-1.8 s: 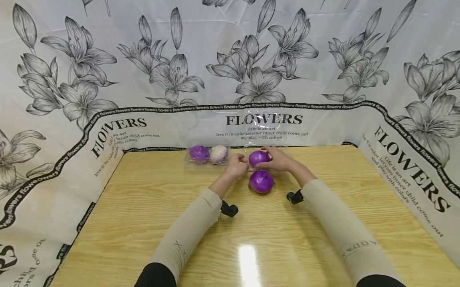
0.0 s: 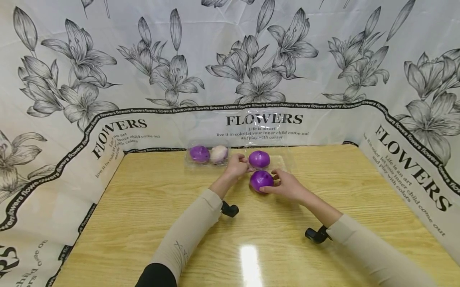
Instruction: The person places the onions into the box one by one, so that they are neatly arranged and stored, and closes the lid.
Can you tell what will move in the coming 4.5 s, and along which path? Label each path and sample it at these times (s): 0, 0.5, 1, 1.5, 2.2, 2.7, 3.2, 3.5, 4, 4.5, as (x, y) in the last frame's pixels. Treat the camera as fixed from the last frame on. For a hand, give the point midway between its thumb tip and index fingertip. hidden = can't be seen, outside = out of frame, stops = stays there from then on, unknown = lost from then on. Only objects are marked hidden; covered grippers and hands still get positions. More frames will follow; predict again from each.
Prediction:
purple onion: (262, 182) (261, 182) (260, 183) (263, 184) (278, 167) (281, 157) (282, 153) (282, 153) (279, 157) (279, 157)
right hand: (272, 180) (269, 181) (267, 184) (267, 180) (283, 167) (287, 156) (287, 153) (287, 153) (283, 155) (283, 153)

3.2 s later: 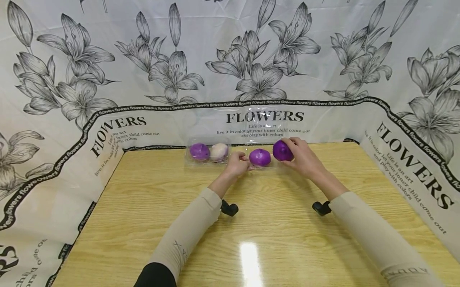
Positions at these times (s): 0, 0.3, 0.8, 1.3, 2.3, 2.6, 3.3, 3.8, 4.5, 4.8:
right hand: (288, 151) (288, 151) (283, 153) (284, 151) (296, 121) (301, 119) (302, 136) (305, 148) (300, 158) (299, 158)

